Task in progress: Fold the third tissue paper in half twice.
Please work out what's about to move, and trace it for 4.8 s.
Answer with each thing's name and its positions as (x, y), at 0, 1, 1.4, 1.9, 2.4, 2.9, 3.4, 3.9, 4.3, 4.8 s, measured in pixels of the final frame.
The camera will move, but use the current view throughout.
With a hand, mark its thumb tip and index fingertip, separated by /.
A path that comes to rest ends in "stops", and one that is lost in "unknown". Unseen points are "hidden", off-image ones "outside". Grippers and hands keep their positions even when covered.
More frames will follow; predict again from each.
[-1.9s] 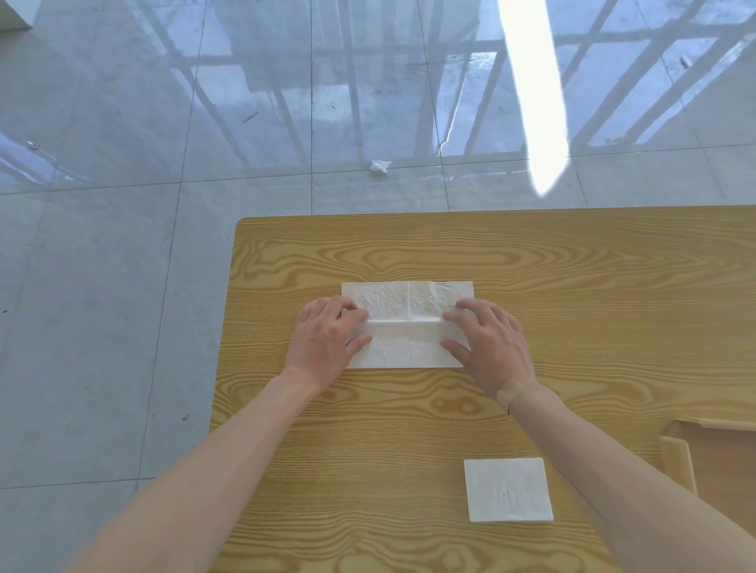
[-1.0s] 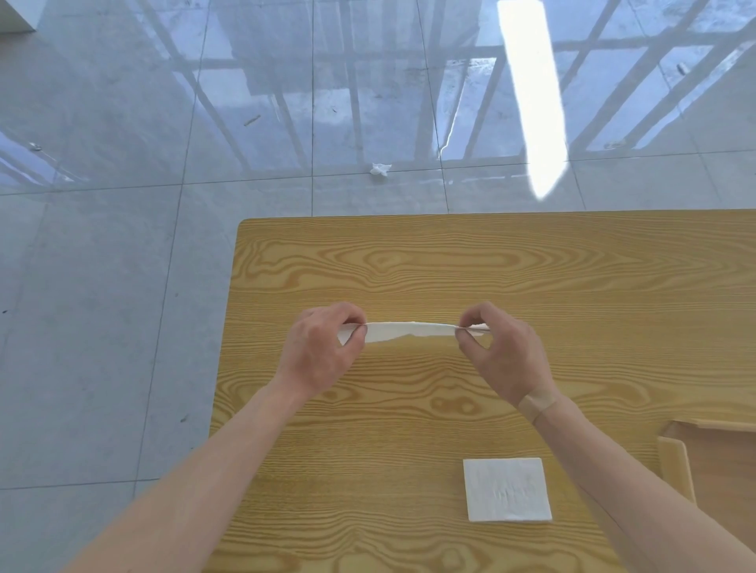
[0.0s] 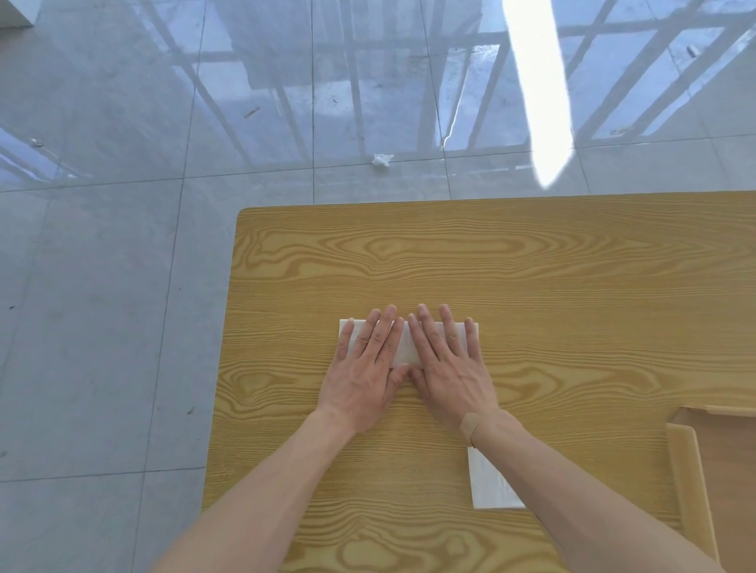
white tissue paper: (408, 344) (410, 345) (406, 342) (432, 339) (462, 342) (447, 339) (440, 339) (462, 370) (488, 445) (511, 551)
left hand: (403, 363)/(392, 320) (359, 341)/(348, 313) (355, 342)/(348, 322) (403, 321)/(403, 293) (466, 326)/(461, 305) (420, 332)/(410, 312) (419, 344)/(411, 321) (429, 367)/(427, 363) (450, 430)/(447, 424) (463, 534)/(462, 531)
right hand: (409, 361)/(418, 317) (514, 340)/(523, 307) (524, 346)/(531, 310) (523, 345)/(531, 309) (523, 343)/(530, 308) (513, 336)/(523, 306) (453, 346)/(457, 311) (495, 360)/(493, 356) (526, 436)/(525, 441) (549, 565)/(549, 549)

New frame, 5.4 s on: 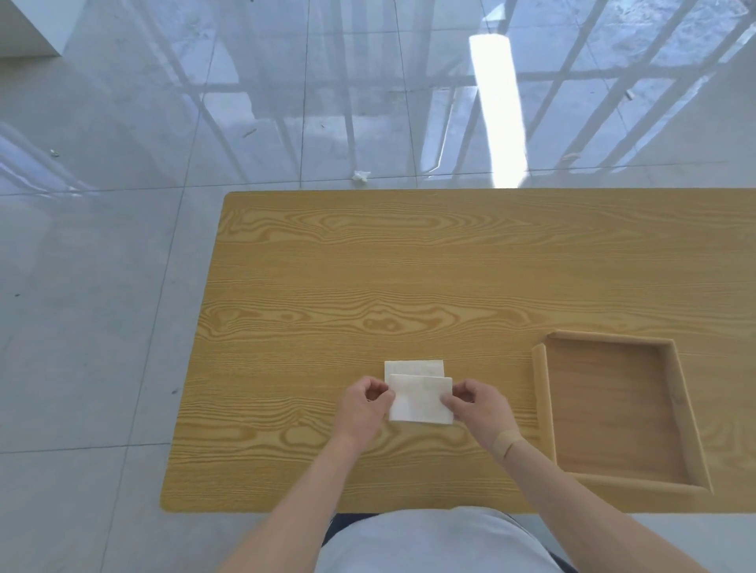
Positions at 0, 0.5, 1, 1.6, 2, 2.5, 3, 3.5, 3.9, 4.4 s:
white tissue paper: (421, 399) (419, 382) (414, 379) (413, 378) (413, 377) (417, 381) (415, 380) (416, 380) (414, 382) (413, 385)
stack of folded white tissues: (413, 369) hidden hidden hidden hidden hidden hidden hidden (414, 383) (413, 387)
left hand: (391, 393)/(390, 395) (389, 380)/(389, 381) (386, 376)/(385, 379) (384, 372)/(384, 376) (386, 366)/(381, 363) (387, 375)/(388, 373) (387, 368)/(387, 367) (388, 364)/(387, 361) (394, 372)/(391, 356) (392, 377)/(396, 364)
right hand: (442, 394)/(444, 398) (440, 378)/(444, 379) (435, 375)/(441, 376) (432, 375)/(440, 374) (433, 370)/(444, 353) (434, 375)/(440, 357) (433, 376)/(440, 361) (437, 377)/(444, 361) (429, 382)/(433, 362) (428, 382)/(430, 362)

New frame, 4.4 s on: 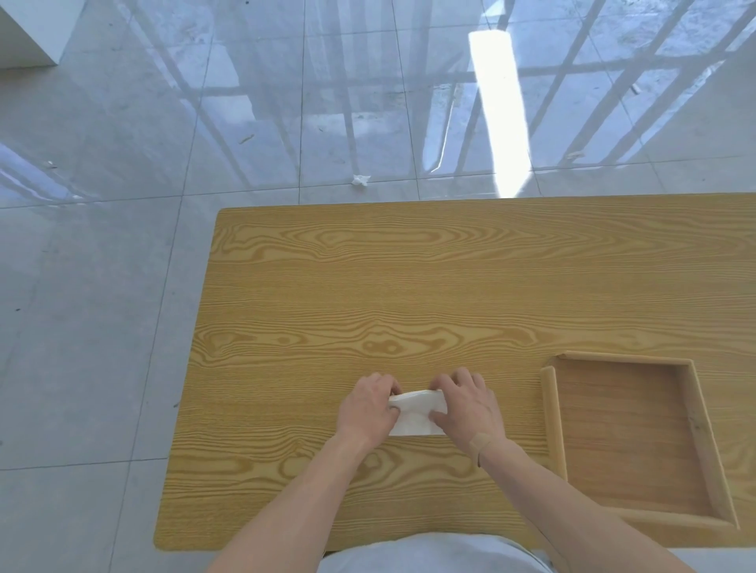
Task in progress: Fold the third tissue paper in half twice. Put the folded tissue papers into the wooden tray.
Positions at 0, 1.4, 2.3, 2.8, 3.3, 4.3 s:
white tissue paper: (416, 412) (621, 473) (655, 459) (637, 446) (634, 441) (625, 441)
stack of folded white tissues: (416, 415) (621, 475) (655, 461) (637, 447) (634, 442) (625, 443)
left hand: (394, 404)/(398, 389) (574, 463)/(576, 451) (623, 449)/(619, 446) (600, 438)/(603, 433) (612, 436)/(594, 408) (595, 459)/(592, 406)
right hand: (432, 409)/(433, 387) (659, 486)/(662, 477) (679, 456)/(681, 453) (665, 441)/(663, 438) (659, 439)/(657, 404) (655, 469)/(639, 412)

